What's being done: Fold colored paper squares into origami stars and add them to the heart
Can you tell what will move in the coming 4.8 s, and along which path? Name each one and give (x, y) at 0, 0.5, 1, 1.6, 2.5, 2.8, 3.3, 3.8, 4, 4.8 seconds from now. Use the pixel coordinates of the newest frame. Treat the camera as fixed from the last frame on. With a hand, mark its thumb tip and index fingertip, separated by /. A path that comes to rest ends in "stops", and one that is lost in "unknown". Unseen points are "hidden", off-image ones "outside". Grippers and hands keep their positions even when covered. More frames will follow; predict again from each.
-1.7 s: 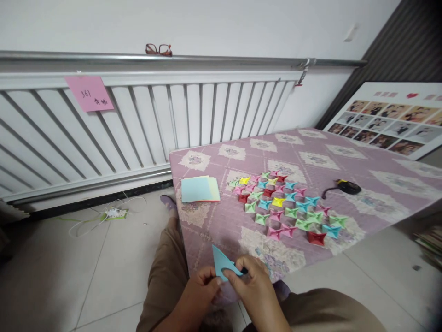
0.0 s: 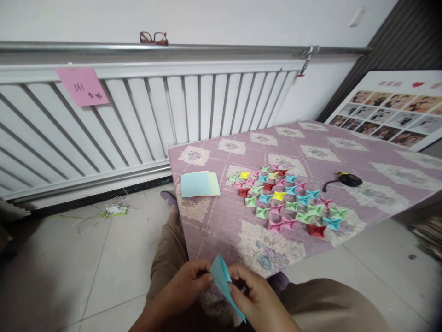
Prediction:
light blue origami paper: (226, 285) (225, 279) (221, 282) (225, 289) (230, 295) (232, 292) (233, 283) (232, 280) (233, 273) (238, 253)
left hand: (215, 277)/(214, 283) (216, 268)/(214, 273) (216, 268)/(218, 266) (217, 280)/(231, 255) (217, 293)/(232, 308) (217, 288)/(225, 296) (215, 273)/(227, 283) (216, 272)/(230, 284) (216, 272)/(227, 282) (233, 271)/(231, 276)
right hand: (229, 283)/(224, 283) (229, 269)/(235, 277) (233, 287)/(218, 282) (228, 294)/(223, 297) (236, 309)/(236, 312) (238, 312)/(238, 311) (238, 305)/(237, 302) (239, 308)/(241, 305) (235, 296)/(239, 301) (232, 270)/(232, 275)

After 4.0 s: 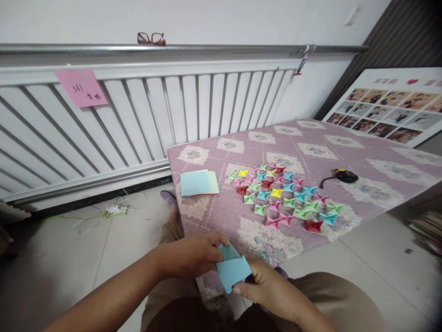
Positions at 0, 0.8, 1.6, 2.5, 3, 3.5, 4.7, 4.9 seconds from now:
light blue origami paper: (232, 267) (236, 248) (234, 252) (231, 261) (230, 262) (232, 264) (231, 260) (230, 258)
left hand: (215, 265)/(226, 275) (232, 265)/(230, 270) (229, 266)/(225, 278) (230, 271)/(233, 280) (229, 270)/(229, 281) (228, 270)/(227, 282) stops
right hand: (233, 288)/(238, 293) (231, 264)/(231, 269) (232, 268)/(230, 270) (239, 254)/(243, 271) (237, 253)/(239, 265) (239, 248)/(239, 260) (236, 242)/(241, 257) (235, 239)/(238, 252)

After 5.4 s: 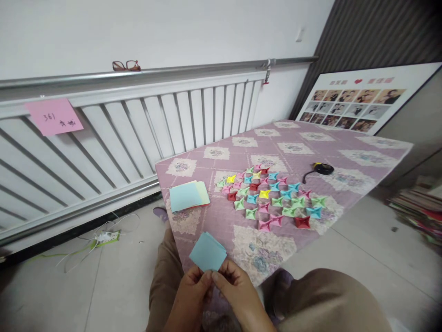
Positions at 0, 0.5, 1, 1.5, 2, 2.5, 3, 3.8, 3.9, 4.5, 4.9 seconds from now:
light blue origami paper: (208, 253) (209, 256) (209, 259) (212, 261) (213, 259) (214, 258) (214, 258) (215, 253) stops
left hand: (213, 270)/(212, 277) (215, 277)/(212, 284) (215, 279)/(215, 285) (216, 283)/(217, 281) (217, 279)/(213, 285) (219, 277)/(215, 282) (219, 277)/(216, 280) (221, 273)/(219, 276) (221, 272)/(220, 273) stops
right hand: (211, 270)/(215, 276) (214, 270)/(221, 282) (224, 272)/(227, 249) (228, 268)/(229, 272) (228, 259)/(233, 270) (228, 256)/(233, 268) (227, 257)/(235, 265) (228, 252)/(236, 248) (229, 252)/(234, 244) (218, 262)/(225, 274) (221, 260)/(225, 275)

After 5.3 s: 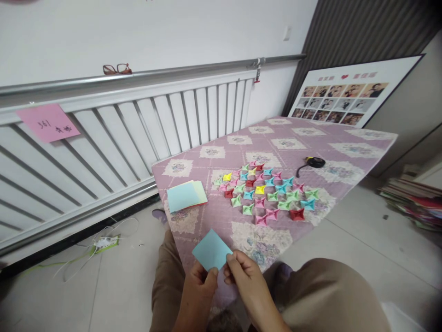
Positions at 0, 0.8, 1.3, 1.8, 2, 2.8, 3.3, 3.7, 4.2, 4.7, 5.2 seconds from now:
light blue origami paper: (212, 251) (214, 249) (214, 248) (214, 247) (215, 248) (212, 252) (213, 264) (217, 269) (222, 258) (225, 237) (223, 237)
left hand: (218, 269)/(219, 263) (219, 266)/(221, 266) (217, 266)/(220, 272) (206, 252)/(203, 263) (200, 248)/(198, 258) (213, 258)/(214, 259) (211, 271)/(215, 272) (215, 277)/(220, 276) (216, 270)/(217, 274) (205, 250)/(211, 248) (222, 269)/(226, 250)
right hand: (225, 252)/(228, 269) (216, 260)/(220, 271) (214, 262)/(217, 271) (215, 260)/(218, 267) (215, 260)/(220, 270) (215, 260)/(219, 268) (218, 260)/(217, 251) (217, 258)/(217, 267) (225, 241)/(228, 253) (225, 222)/(229, 230) (223, 224)/(225, 231)

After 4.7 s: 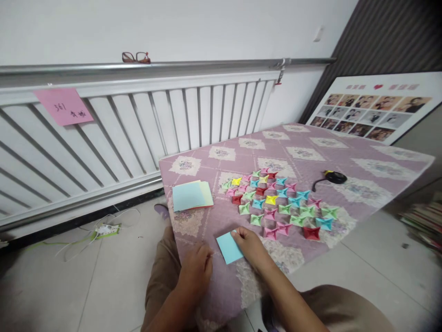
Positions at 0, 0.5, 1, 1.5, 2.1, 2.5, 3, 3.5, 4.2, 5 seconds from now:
left hand: (208, 258)/(213, 256) (223, 281)/(229, 261) (223, 279)/(231, 259) (225, 280)/(230, 259) (225, 290)/(232, 259) (224, 284)/(233, 260) (226, 285)/(233, 259) (221, 285)/(225, 252) (221, 261)/(224, 246) (223, 257)/(225, 246)
right hand: (232, 231)/(235, 240) (228, 232)/(230, 240) (238, 230)/(233, 226) (228, 282)/(222, 251) (240, 283)/(236, 253) (219, 281)/(217, 242) (230, 275)/(227, 242) (230, 279)/(224, 247) (232, 286)/(223, 265) (232, 239)/(230, 228)

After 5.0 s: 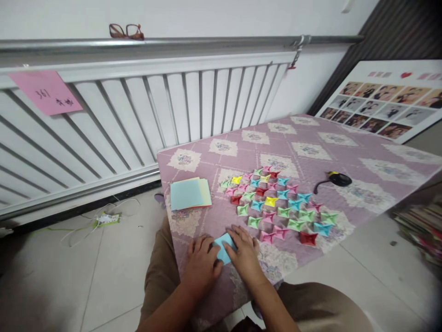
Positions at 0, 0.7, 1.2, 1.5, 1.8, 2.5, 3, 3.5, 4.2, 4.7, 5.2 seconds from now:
left hand: (219, 261)/(221, 250) (220, 260)/(223, 246) (222, 261)/(225, 246) (221, 261)/(224, 246) (221, 262)/(224, 246) (219, 259)/(220, 243) (214, 245)/(215, 239) (216, 245)/(216, 244) (214, 249)/(215, 249) (214, 250)/(215, 249) (213, 255)/(222, 248)
right hand: (229, 242)/(227, 231) (230, 241)/(228, 234) (231, 242)/(229, 236) (231, 242)/(228, 236) (230, 241)/(228, 236) (229, 245)/(228, 240) (228, 247)/(229, 248) (233, 249)/(233, 253) (234, 256)/(230, 262) (233, 258)/(229, 260) (235, 260)/(229, 256)

